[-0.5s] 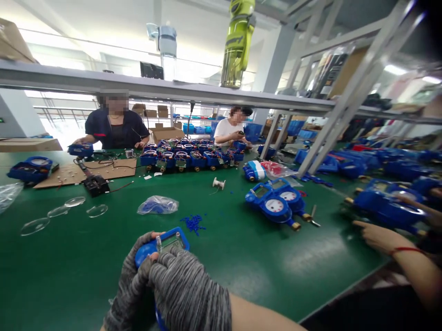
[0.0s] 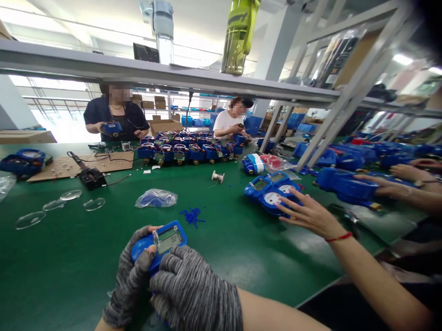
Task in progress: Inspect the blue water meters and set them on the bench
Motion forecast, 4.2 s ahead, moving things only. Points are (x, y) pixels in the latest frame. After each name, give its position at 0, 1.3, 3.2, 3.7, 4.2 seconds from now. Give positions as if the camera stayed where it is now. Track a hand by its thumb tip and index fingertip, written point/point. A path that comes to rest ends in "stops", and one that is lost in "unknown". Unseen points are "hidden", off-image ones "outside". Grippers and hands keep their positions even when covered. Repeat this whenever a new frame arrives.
right hand: (148, 304)/(154, 292) (186, 256)/(180, 255) (210, 211)/(208, 203) (206, 206)/(207, 203) (218, 234)/(217, 236)

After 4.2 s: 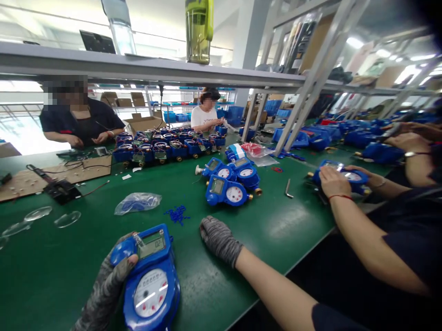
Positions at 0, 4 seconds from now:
blue water meter: (151, 271) (123, 288)
left hand: (136, 251)/(130, 234) (125, 327)/(86, 307)
right hand: (202, 228)/(202, 230) (186, 273)/(181, 276)

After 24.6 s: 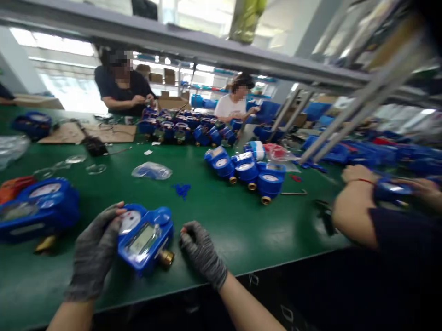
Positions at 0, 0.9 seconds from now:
right hand: (183, 236)/(181, 234) (174, 230)/(171, 233)

